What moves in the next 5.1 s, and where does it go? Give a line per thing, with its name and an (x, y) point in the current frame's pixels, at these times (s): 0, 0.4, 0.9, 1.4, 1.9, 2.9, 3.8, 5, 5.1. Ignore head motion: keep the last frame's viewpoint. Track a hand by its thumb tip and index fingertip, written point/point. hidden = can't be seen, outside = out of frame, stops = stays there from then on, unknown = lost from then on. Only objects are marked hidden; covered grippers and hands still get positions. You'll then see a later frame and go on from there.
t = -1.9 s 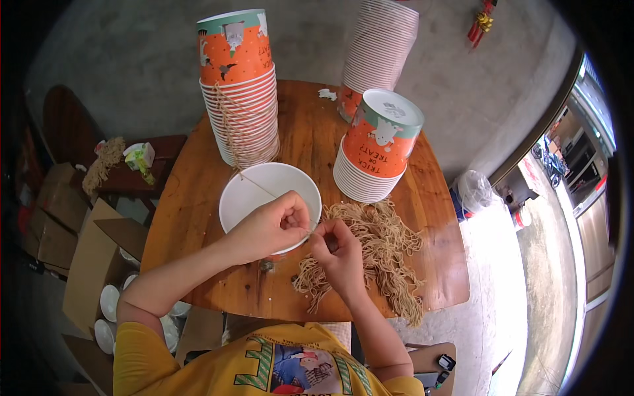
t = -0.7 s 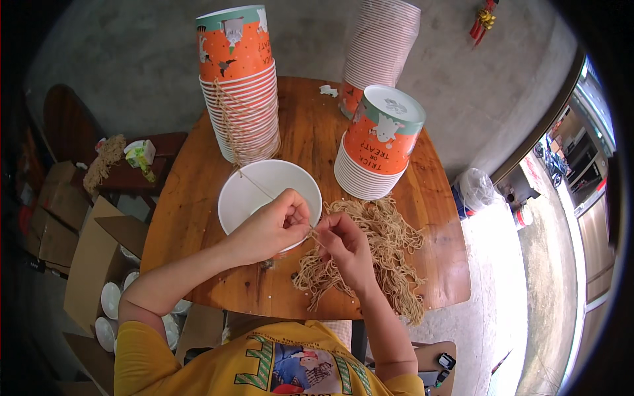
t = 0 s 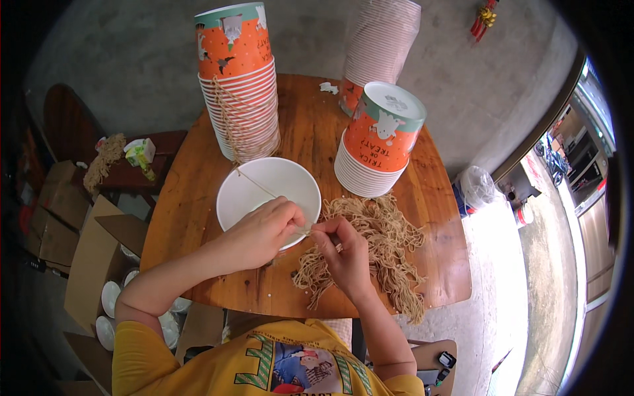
piece of tan twine: (266, 190) (264, 190) (265, 189) (264, 187) (280, 211) stops
left hand: (293, 229)/(295, 221) (287, 226)/(289, 225) (288, 221)/(287, 220) (288, 215)/(288, 213) (245, 235)/(246, 225) (259, 243)/(272, 247) (261, 241)/(274, 240) (266, 249)/(275, 251) (268, 250)/(274, 252)
right hand: (314, 234)/(319, 233) (312, 242)/(320, 237) (309, 248)/(312, 248) (301, 258)/(299, 251) (302, 276)/(293, 265) (279, 272)/(275, 263) (275, 252)/(278, 247) (277, 266)/(282, 256) (277, 265)/(282, 259)

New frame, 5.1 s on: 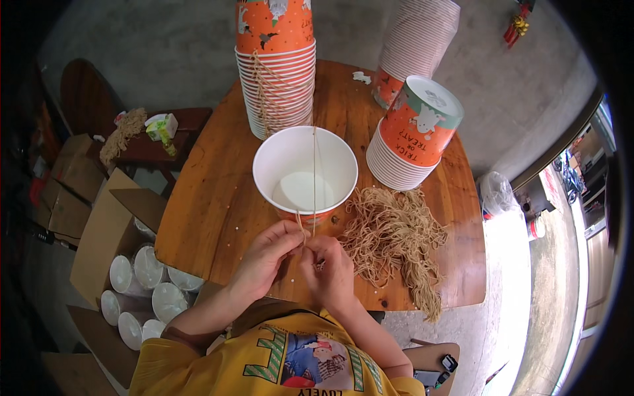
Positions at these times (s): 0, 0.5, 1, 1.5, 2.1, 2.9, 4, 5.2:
orange Halloween paper bucket: (305, 174) (312, 175) (323, 176) (325, 171) (307, 115) outside (274, 16) (274, 16)
piece of tan twine: (315, 193) (314, 195) (324, 199) (340, 181) (306, 36) hidden hidden hidden
orange Halloween paper bucket: (420, 122) (420, 122) (420, 122) (420, 122) (420, 122) (420, 122) (412, 115) (452, 77)
left hand: (298, 234)/(304, 236) (293, 214)/(297, 217) (287, 205)/(284, 210) (280, 196)/(276, 197) (260, 190)/(237, 67) outside (226, 83)/(228, 75) (385, 155)/(384, 129)
right hand: (305, 250)/(313, 244) (294, 266)/(298, 262) (294, 262)/(291, 255) (322, 236)/(317, 208) (378, 59)/(381, 72) (315, 13)/(311, 9) (418, 89)/(430, 84) (479, 79)/(486, 73)

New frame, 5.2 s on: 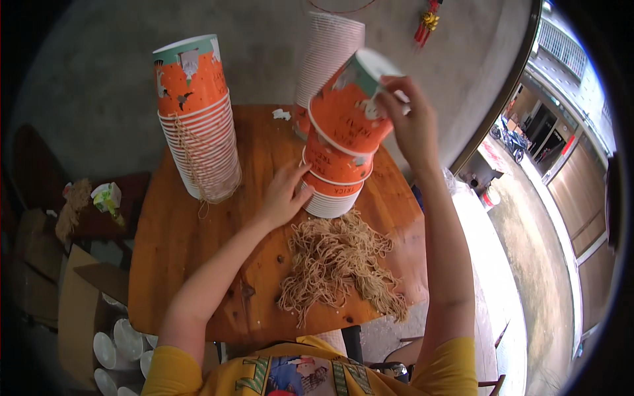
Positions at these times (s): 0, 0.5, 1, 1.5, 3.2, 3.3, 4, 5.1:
orange Halloween paper bucket: (355, 103) (307, 197) (244, 227) stops
piece of tan twine: hidden hidden (330, 257) (333, 223) (312, 255) (315, 254) (302, 250) (298, 243)
left hand: (311, 188)/(305, 164) (270, 231)/(275, 207) (247, 265)/(260, 248) (302, 238)/(308, 212) (284, 245)/(282, 239) (295, 256)/(292, 248) (294, 247)/(292, 244) (272, 250)/(270, 230)
right hand: (381, 97)/(387, 88) (352, 247)/(353, 235) (339, 244)/(341, 247) (341, 212)/(345, 213) (339, 260)/(334, 228) (330, 260)/(320, 228) (307, 254)/(306, 254) (307, 247)/(307, 247)

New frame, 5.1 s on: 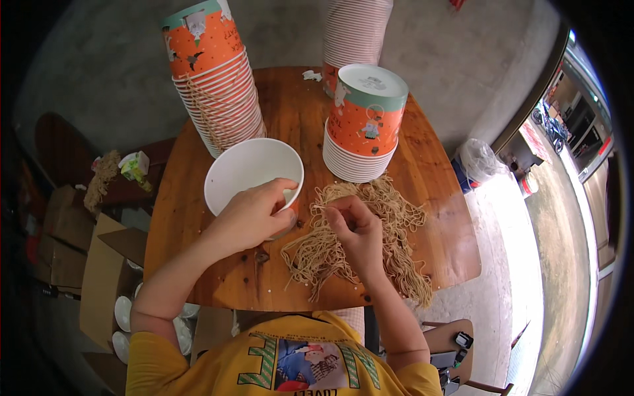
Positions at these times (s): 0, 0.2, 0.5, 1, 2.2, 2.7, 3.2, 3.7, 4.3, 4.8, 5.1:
orange Halloween paper bucket: (255, 182) (256, 190) (250, 195) (245, 197) (231, 204) (227, 200) (229, 208) (220, 202) (215, 213) (225, 230) (232, 234)
piece of tan twine: (319, 207) (303, 209) (275, 206) (278, 201) (280, 214) (274, 199) (279, 202) (279, 192) (280, 200) (274, 212) (279, 211)
left hand: (290, 213)/(291, 191) (260, 213)/(275, 185) (240, 216)/(256, 187) (254, 224)/(266, 190) (271, 215)/(268, 217) (271, 205)/(272, 199) (277, 212)/(278, 214) (283, 204)/(280, 205) (274, 207)/(275, 205) (272, 202)/(276, 205) (277, 202)/(280, 206)
right hand: (328, 212)/(329, 213) (311, 215)/(315, 210) (284, 213)/(288, 205) (284, 210)/(290, 201) (281, 221)/(284, 213) (281, 207)/(284, 204) (284, 202)/(282, 205) (288, 196)/(282, 194) (282, 207)/(281, 200) (276, 213)/(287, 207) (277, 217)/(286, 211)

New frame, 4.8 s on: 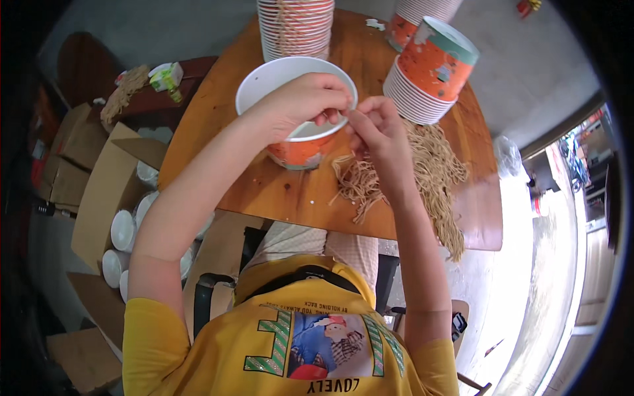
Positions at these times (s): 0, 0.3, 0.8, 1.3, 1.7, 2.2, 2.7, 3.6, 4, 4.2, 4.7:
orange Halloween paper bucket: (296, 111) (301, 115) (305, 119) (308, 118) (307, 113) (323, 113) (311, 104) (318, 101) (317, 88) (315, 95) (319, 96)
piece of tan twine: (347, 112) (353, 111) (363, 102) (363, 101) (365, 105) (356, 121) (363, 132) (373, 125) (373, 126) (369, 125) (351, 131)
left hand: (348, 101)/(350, 107) (354, 101)/(354, 108) (361, 108)/(362, 116) (353, 112)/(358, 118) (356, 109)/(357, 117) (350, 108)/(352, 119) (362, 119)/(363, 129) (367, 128)/(362, 131) (366, 121)/(363, 117) (358, 124)/(358, 122) (366, 124)/(366, 124)
right hand: (352, 111)/(360, 111) (353, 115)/(359, 115) (374, 107)/(372, 105) (375, 94)/(366, 91) (381, 101)/(371, 101) (354, 131)/(362, 131) (369, 141)/(365, 142) (376, 131)/(376, 137) (369, 134)/(372, 138) (375, 132)/(377, 138) (356, 142)/(362, 133)

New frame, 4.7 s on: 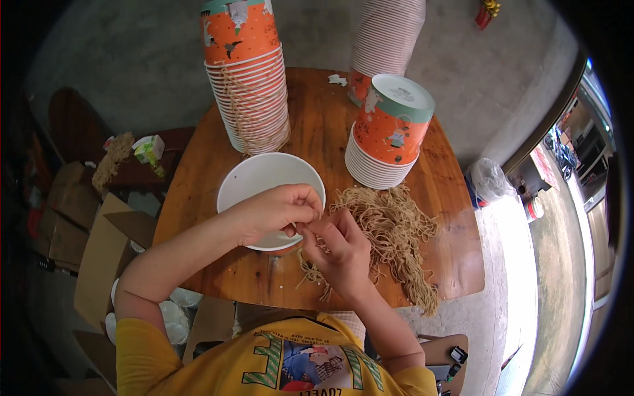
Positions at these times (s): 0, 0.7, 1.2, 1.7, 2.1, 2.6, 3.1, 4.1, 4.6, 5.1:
piece of tan twine: (302, 226) (314, 216) (314, 212) (312, 213) (309, 216) (311, 212) (311, 215) (312, 216) (312, 222) (313, 222)
left hand: (316, 217)/(316, 216) (308, 213)/(312, 202) (305, 212)/(313, 197) (303, 220)/(304, 214) (303, 216)/(301, 210) (304, 215)/(306, 200) (304, 216)/(316, 182) (302, 215)/(315, 184) (305, 220)/(323, 195) (304, 220)/(322, 196)
right hand: (310, 234)/(311, 228) (318, 224)/(322, 216) (315, 218)/(323, 217) (314, 219)/(324, 218) (312, 223)/(321, 220) (315, 219)/(321, 221) (317, 213)/(321, 213) (317, 222)/(324, 219) (314, 228)/(320, 220) (316, 230)/(320, 223)

